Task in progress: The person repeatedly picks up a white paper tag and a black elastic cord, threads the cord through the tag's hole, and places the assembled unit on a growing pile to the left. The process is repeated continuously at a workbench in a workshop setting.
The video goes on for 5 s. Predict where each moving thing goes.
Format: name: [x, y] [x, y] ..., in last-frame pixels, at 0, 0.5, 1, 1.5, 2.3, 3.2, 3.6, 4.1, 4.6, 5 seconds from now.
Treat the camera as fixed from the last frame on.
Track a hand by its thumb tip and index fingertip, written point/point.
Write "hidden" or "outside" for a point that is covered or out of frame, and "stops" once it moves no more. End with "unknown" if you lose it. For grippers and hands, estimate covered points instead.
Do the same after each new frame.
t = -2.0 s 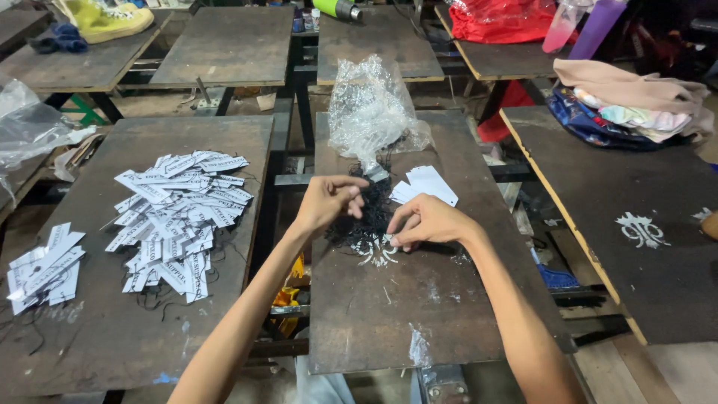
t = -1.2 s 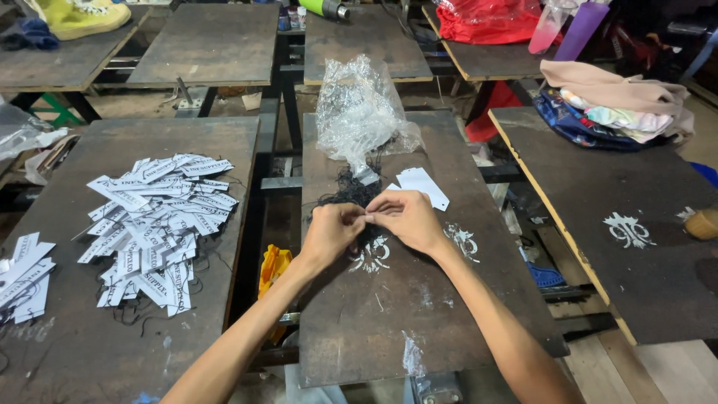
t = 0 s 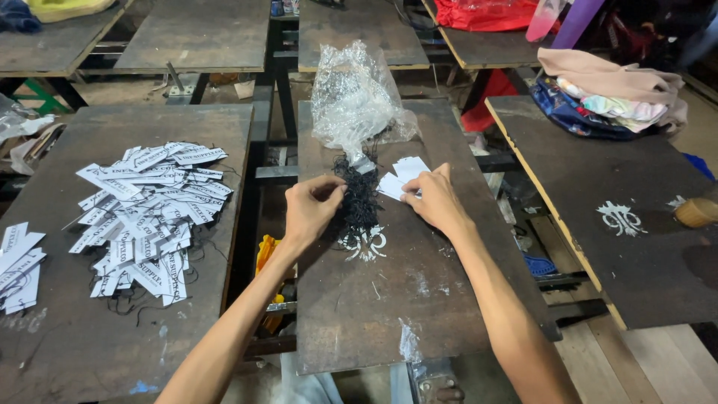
white printed paper tag: [411, 180] [400, 178] [384, 180] [382, 177] [375, 174] [357, 158] [341, 149] [330, 142] [368, 215] [333, 149]
thin black elastic cord: [343, 187] [346, 188] [360, 197] [363, 199] [365, 199] [368, 180] [376, 161] [368, 165] [341, 215] [313, 168]
left hand: [344, 188]/[347, 180] [345, 192]/[348, 186] [358, 200]/[360, 195] [360, 204]/[365, 196] [360, 197]/[361, 191] [345, 184]/[345, 185] [329, 174]/[331, 174] [317, 169]/[322, 167] [339, 220]/[344, 224] [313, 168]/[316, 168]
right hand: [406, 198]/[405, 194] [406, 179]/[407, 182] [388, 184]/[390, 185] [386, 183]/[388, 184] [382, 185]/[390, 181] [392, 177]/[389, 172] [428, 155]/[426, 152] [425, 167]/[423, 162] [418, 163]/[416, 160] [398, 180]/[395, 174]

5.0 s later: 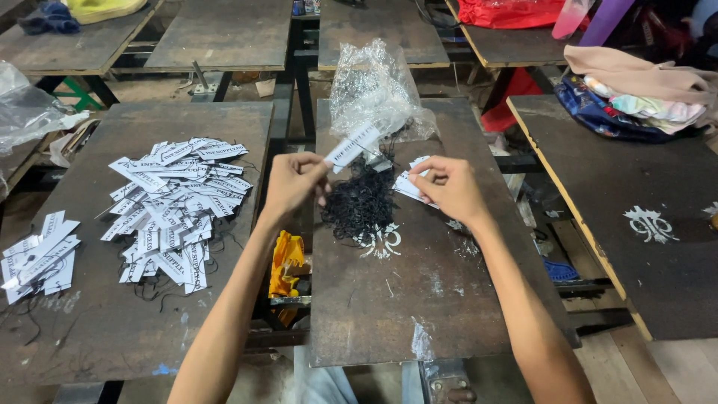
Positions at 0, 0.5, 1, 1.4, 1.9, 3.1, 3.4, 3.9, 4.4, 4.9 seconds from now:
white printed paper tag: [351, 147] [202, 114] hidden hidden hidden hidden hidden hidden hidden hidden
thin black elastic cord: [331, 166] [202, 141] hidden hidden hidden hidden hidden hidden hidden hidden
thin black elastic cord: hidden hidden hidden [389, 201] [399, 186] [401, 182] [376, 204] [374, 215] [364, 208] [357, 179]
left hand: [331, 166]/[334, 166] [203, 141]/[207, 140] [153, 157]/[134, 172] [192, 142]/[197, 157] [300, 153]/[301, 166] [352, 187]/[348, 188] [375, 186]/[384, 213] [364, 185]/[369, 178] [338, 168]/[341, 159] [353, 178]/[353, 169]
right hand: [415, 179]/[412, 173] [414, 172]/[414, 165] [412, 174]/[410, 177] [397, 202]/[394, 200] [403, 183]/[401, 180] [414, 180]/[418, 179] [380, 210]/[383, 206] [380, 251]/[381, 248] [390, 266]/[390, 263] [424, 191]/[421, 182]

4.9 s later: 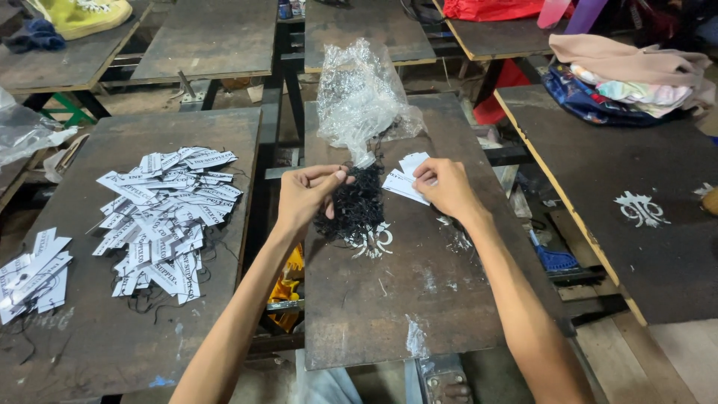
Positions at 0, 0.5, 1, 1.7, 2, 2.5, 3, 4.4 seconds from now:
white printed paper tag: hidden [417, 177] [404, 169] [380, 191] [381, 190] [382, 191] [383, 192] [386, 186]
thin black elastic cord: [347, 176] [352, 183] [353, 185] [353, 191] [356, 189] [359, 186] [363, 188] [389, 166]
left hand: [342, 176]/[343, 166] [349, 184]/[349, 172] [350, 189]/[349, 180] [355, 196]/[359, 184] [354, 196]/[360, 184] [353, 194]/[359, 176] [355, 195]/[358, 180] [351, 186]/[355, 185]
right hand: [416, 185]/[412, 176] [415, 190]/[419, 191] [412, 171]/[416, 173] [389, 185]/[383, 188] [385, 185]/[385, 188] [384, 186]/[386, 189] [388, 188]/[386, 187] [426, 147]/[428, 146]

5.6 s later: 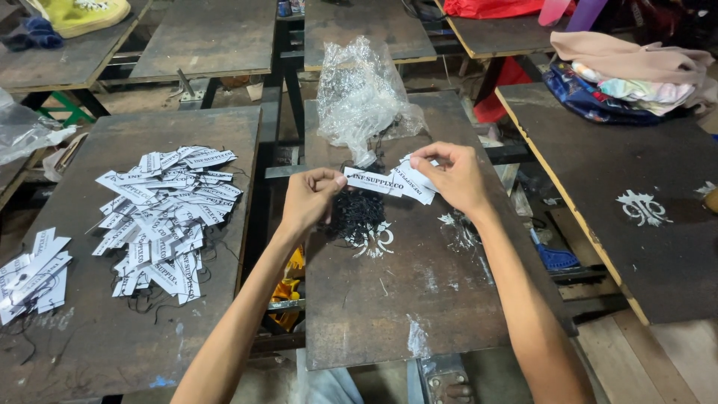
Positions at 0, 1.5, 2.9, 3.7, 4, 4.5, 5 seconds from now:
white printed paper tag: [374, 182] [167, 157] hidden hidden hidden hidden hidden
thin black elastic cord: hidden hidden [368, 184] [360, 191] [359, 202] [345, 187] [350, 191]
left hand: [342, 183]/[344, 180] [205, 142]/[205, 148] [368, 199]/[372, 181] [333, 168]/[356, 169] [335, 167]/[344, 166] [346, 185]/[339, 170] [349, 192]/[343, 177]
right hand: [411, 163]/[412, 156] [400, 178]/[395, 172] [368, 177]/[362, 177] [371, 201]/[364, 200] [382, 241]/[381, 247] [409, 186]/[407, 183] [422, 191]/[419, 188]

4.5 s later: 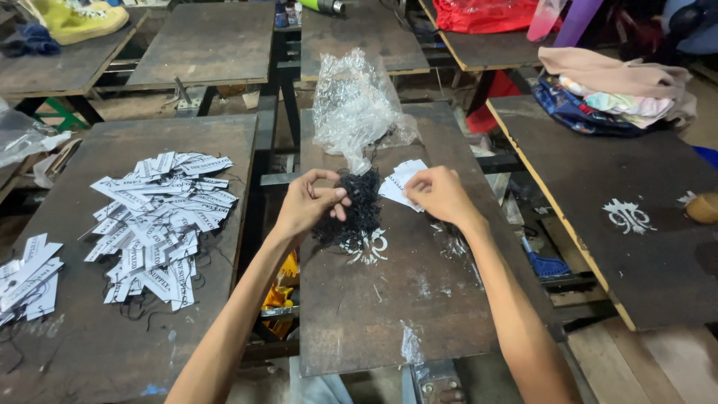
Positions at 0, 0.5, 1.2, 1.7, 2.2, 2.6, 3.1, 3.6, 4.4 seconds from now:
white printed paper tag: hidden [412, 180] [414, 186] [406, 171] [387, 177] [381, 178] [383, 176] [373, 173] [371, 174]
thin black elastic cord: [343, 194] [348, 199] [351, 202] [356, 201] [355, 195] [359, 200] [361, 197] [363, 196] [369, 190]
left hand: [344, 193]/[337, 178] [347, 199]/[341, 185] [351, 201]/[355, 196] [357, 202]/[358, 201] [356, 194]/[359, 194] [359, 199]/[365, 197] [358, 195]/[367, 195] [358, 195]/[363, 193] [353, 193]/[358, 191]
right hand: [406, 194]/[403, 191] [418, 199]/[415, 196] [430, 197]/[432, 188] [408, 180]/[409, 177] [383, 187]/[388, 183] [373, 189]/[377, 186] [372, 185]/[379, 182] [372, 187]/[401, 169] [388, 184]/[385, 181]

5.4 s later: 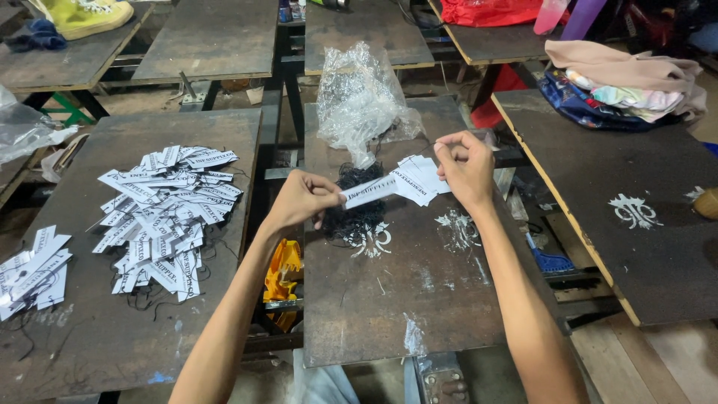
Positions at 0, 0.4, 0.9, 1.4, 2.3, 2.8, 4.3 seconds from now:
white printed paper tag: [369, 191] [348, 146] [258, 115] [168, 157] hidden hidden hidden
thin black elastic cord: [388, 174] [328, 168] [255, 143] hidden hidden hidden hidden
thin black elastic cord: hidden hidden hidden hidden [378, 205] [374, 181] [355, 165]
left hand: [341, 200]/[345, 196] [328, 168]/[327, 166] [254, 143]/[253, 142] [163, 156]/[164, 160] [295, 158]/[291, 153] [350, 188]/[353, 178] [306, 165]/[320, 176]
right hand: [439, 148]/[436, 146] [407, 178]/[405, 175] [399, 185]/[390, 179] [406, 176]/[399, 170] [383, 209]/[381, 205] [388, 178]/[387, 175] [399, 160]/[393, 151]

